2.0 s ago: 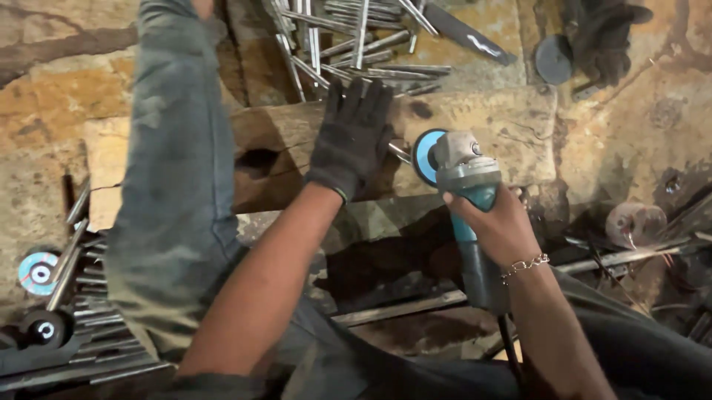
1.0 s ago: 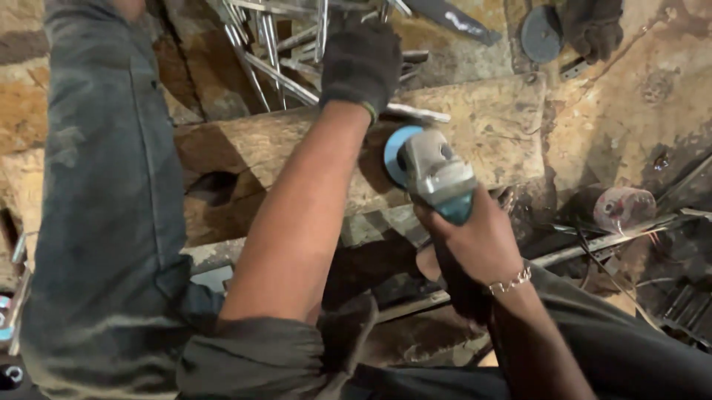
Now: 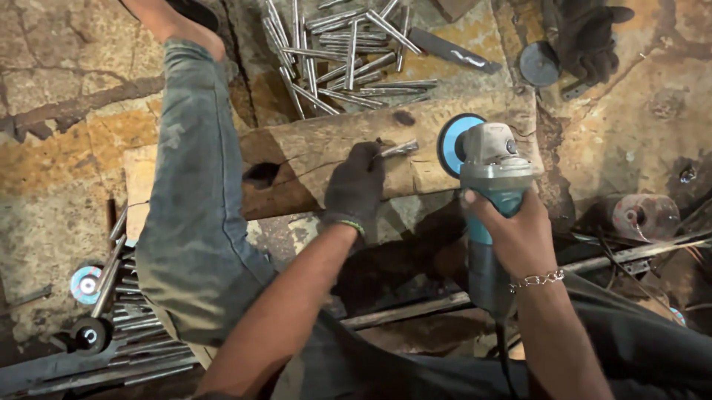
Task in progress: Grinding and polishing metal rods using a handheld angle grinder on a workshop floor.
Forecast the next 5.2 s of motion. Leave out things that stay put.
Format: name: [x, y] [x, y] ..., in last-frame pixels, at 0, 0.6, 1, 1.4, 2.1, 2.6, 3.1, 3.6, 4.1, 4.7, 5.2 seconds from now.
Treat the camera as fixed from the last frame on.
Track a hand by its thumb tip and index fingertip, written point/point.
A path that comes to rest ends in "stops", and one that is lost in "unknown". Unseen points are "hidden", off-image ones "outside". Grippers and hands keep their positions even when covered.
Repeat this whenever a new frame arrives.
teal angle grinder: [493, 206] [485, 206] [464, 210] [445, 217] [454, 193] [475, 215] [461, 215] [464, 194] [483, 221] [446, 213] [449, 204]
shiny steel rod: [389, 152] [383, 162] [374, 167] [361, 146] [388, 118] [388, 146] [378, 140] [399, 116] [398, 145] [360, 152] [372, 130]
left hand: [382, 158]/[376, 151] [383, 132]/[379, 97] [370, 153]/[371, 115] [375, 146]/[378, 109] [421, 83]/[417, 51] [387, 130]/[394, 88] [385, 134]/[392, 91] [423, 84]/[428, 41] [401, 104]/[404, 64] [366, 143]/[365, 105] [392, 102]/[390, 68]
right hand: [471, 195]/[495, 182] [463, 197]/[484, 184] [438, 208]/[466, 193] [419, 221]/[453, 203] [431, 198]/[469, 177] [446, 216]/[481, 197] [437, 217]/[472, 204] [439, 199]/[480, 177] [454, 226]/[496, 209] [421, 215]/[447, 197] [426, 209]/[454, 191]

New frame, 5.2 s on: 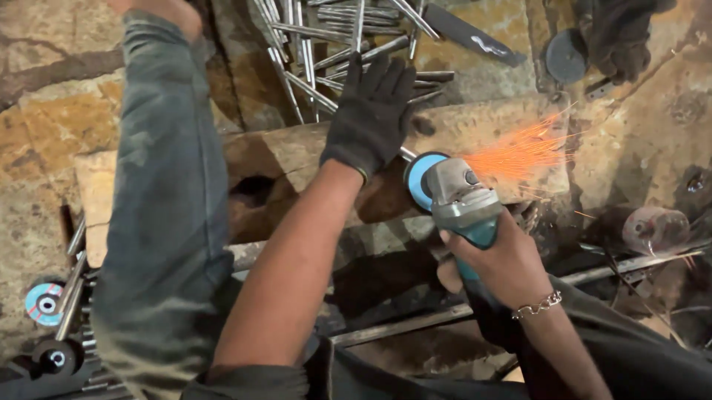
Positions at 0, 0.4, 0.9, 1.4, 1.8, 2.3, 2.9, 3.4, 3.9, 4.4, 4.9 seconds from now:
teal angle grinder: [471, 231] [475, 233] [489, 232] [468, 216] [470, 221] [547, 293] [602, 337] [573, 328] [588, 324] [573, 291] [562, 278]
shiny steel rod: [384, 139] [408, 138] [388, 154] [368, 140] [411, 137] [412, 146] [436, 196] [459, 335] [469, 361] outside outside
left hand: [409, 108]/[409, 68] [429, 83]/[427, 50] [397, 136]/[395, 88] [394, 128]/[386, 82] [394, 89]/[386, 61] [415, 159]/[417, 136] [437, 211]/[447, 194] [468, 375]/[442, 275] outside/[460, 286] outside/[505, 308] outside/[498, 310]
right hand: [446, 237]/[474, 213] [457, 246]/[490, 216] [461, 233]/[499, 208] [440, 222]/[477, 199] [442, 230]/[486, 212] [582, 280]/[524, 257] [656, 369]/[556, 301] [629, 347]/[537, 286] [629, 344]/[540, 276] [608, 299]/[536, 266] [600, 287]/[534, 247]

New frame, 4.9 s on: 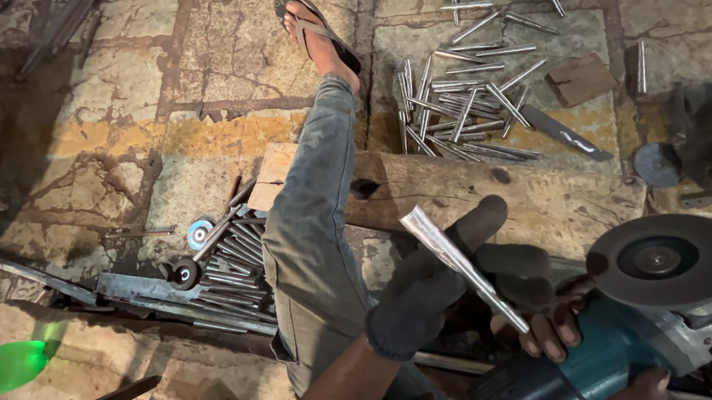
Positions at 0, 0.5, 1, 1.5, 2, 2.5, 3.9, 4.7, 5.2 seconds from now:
teal angle grinder: [617, 339] [598, 339] [603, 340] [600, 341] [596, 341] stops
shiny steel rod: [465, 269] [450, 231] [457, 245] [445, 242] [439, 234] [444, 222] [456, 260] [447, 254] [450, 259]
left hand: [458, 280]/[485, 219] [457, 248]/[458, 190] [464, 272]/[462, 206] [454, 269]/[448, 187] [445, 235]/[450, 185] [431, 213]/[442, 186] [448, 273]/[453, 212] [438, 263]/[441, 212] [446, 278]/[440, 224]
right hand: [664, 360]/[587, 299] [651, 365]/[567, 300] [650, 361]/[571, 295] outside/[567, 335] unknown

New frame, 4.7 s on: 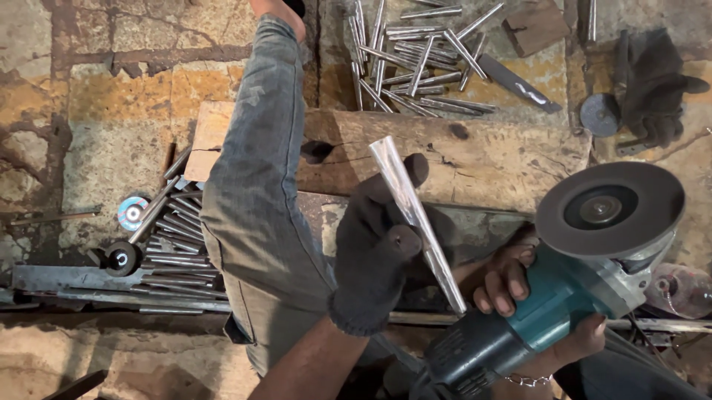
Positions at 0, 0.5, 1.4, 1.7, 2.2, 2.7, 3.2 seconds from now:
teal angle grinder: [556, 297] [560, 298] [560, 296] [560, 295] [561, 293] [569, 286] [569, 288]
shiny steel rod: [421, 226] [424, 230] [427, 218] [433, 213] [447, 215] [445, 202] [436, 208]
left hand: [412, 238]/[411, 178] [421, 253]/[411, 191] [419, 220]/[417, 166] [421, 218]/[416, 155] [440, 227]/[430, 158] [451, 239]/[438, 160] [452, 249]/[427, 165]
right hand: [603, 324]/[530, 266] [605, 327]/[532, 268] [609, 326]/[531, 265] [606, 319]/[539, 261] [608, 323]/[538, 263] outside/[541, 337] [602, 325]/[538, 267]

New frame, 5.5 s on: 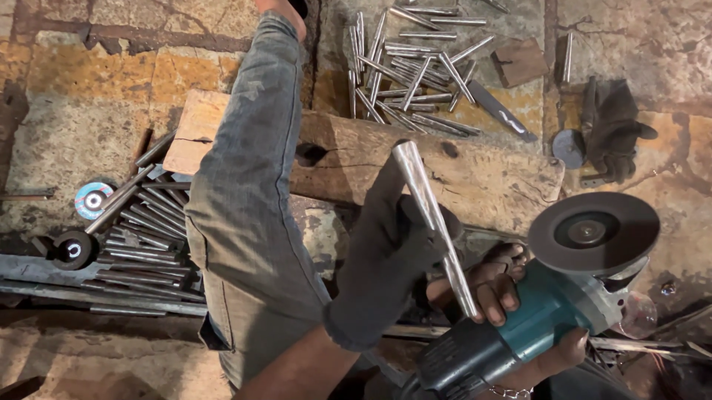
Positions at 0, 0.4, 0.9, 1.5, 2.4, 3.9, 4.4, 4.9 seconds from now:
teal angle grinder: [545, 308] [546, 314] [541, 312] [499, 272] [482, 238] [474, 254] stops
shiny steel rod: [437, 230] [427, 231] [416, 183] [420, 173] [407, 163] [401, 176] [420, 160] [433, 167]
left hand: [435, 240]/[406, 157] [423, 232]/[407, 160] [416, 176]/[412, 161] [404, 164]/[401, 153] [421, 151]/[418, 123] [410, 179]/[418, 144] [444, 147]/[450, 123] [469, 143]/[455, 149]
right hand: outside/[515, 360] [586, 340]/[532, 272] [583, 345]/[524, 282] [497, 259]/[487, 261] [461, 231]/[481, 226] [455, 245]/[471, 240] [460, 245]/[478, 238] [454, 249]/[478, 236]

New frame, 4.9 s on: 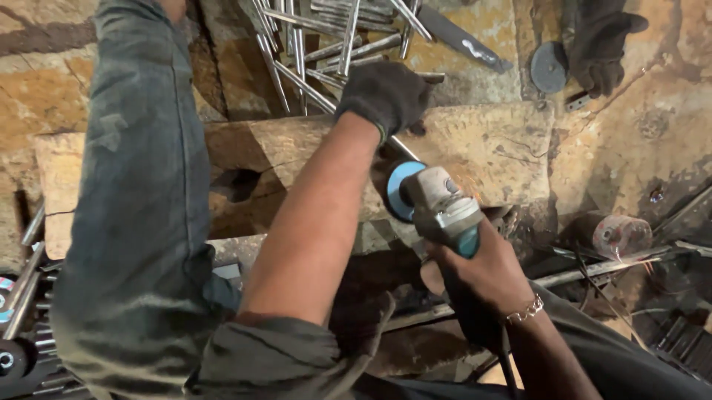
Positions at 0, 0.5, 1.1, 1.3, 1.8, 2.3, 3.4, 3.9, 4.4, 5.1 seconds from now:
teal angle grinder: [454, 239] [476, 232] [448, 238] [451, 242] [467, 269] [537, 314] [548, 329] [543, 324] [553, 316] [557, 318]
shiny steel rod: [389, 137] [377, 144] [367, 140] [380, 136] [421, 150] [404, 179] [443, 201] [437, 198] [454, 213] [427, 177]
left hand: [429, 98]/[413, 106] [384, 125]/[384, 80] [394, 130]/[394, 95] [417, 119]/[410, 91] [430, 98]/[420, 94] [401, 184]/[403, 169] [435, 213]/[449, 181] [431, 211]/[449, 171] [464, 247]/[470, 179] [391, 160]/[382, 136]
right hand: [432, 247]/[455, 215] [455, 231]/[473, 216] [426, 241]/[443, 223] [428, 246]/[452, 222] [444, 275]/[463, 250] [576, 317]/[514, 279] [597, 362]/[511, 288] [591, 349]/[508, 288] [605, 351]/[516, 291] [609, 348]/[526, 289]

